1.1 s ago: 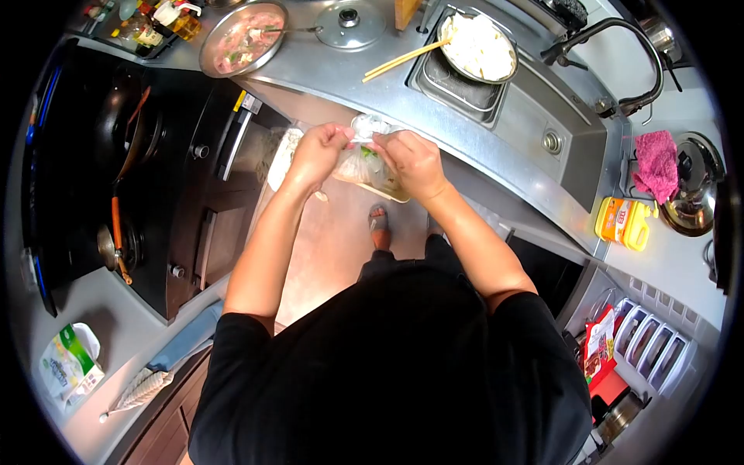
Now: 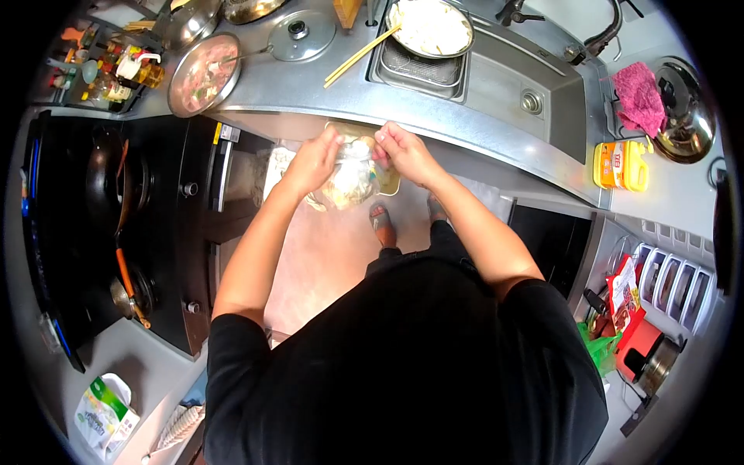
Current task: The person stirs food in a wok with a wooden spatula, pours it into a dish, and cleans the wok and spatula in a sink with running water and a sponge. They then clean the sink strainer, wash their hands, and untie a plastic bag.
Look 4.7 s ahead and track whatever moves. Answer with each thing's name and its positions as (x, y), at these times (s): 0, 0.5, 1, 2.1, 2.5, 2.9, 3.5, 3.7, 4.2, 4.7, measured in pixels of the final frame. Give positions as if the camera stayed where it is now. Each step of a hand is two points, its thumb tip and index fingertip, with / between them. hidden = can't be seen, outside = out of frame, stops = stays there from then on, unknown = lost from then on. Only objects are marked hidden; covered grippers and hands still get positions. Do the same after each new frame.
clear plastic bag of food scraps: (350, 177) (354, 159) (361, 177) (339, 172) (376, 177) (416, 204) (479, 291) (482, 309) (495, 330) (464, 349)
left hand: (346, 140)/(333, 145) (358, 133)/(340, 135) (310, 77)/(320, 104) (340, 134)/(344, 135) (380, 135)/(389, 131) (438, 170)/(440, 164) (531, 258)/(527, 257) (542, 280)/(535, 272) (526, 307)/(531, 298) (486, 328)/(491, 328)
right hand: (376, 136)/(377, 147) (363, 134)/(352, 127) (356, 144)/(355, 143) (340, 141)/(349, 134) (377, 142)/(388, 135) (438, 181)/(444, 184) (523, 298)/(528, 295) (529, 316)/(537, 313) (529, 343)/(539, 341) (513, 356)/(492, 338)

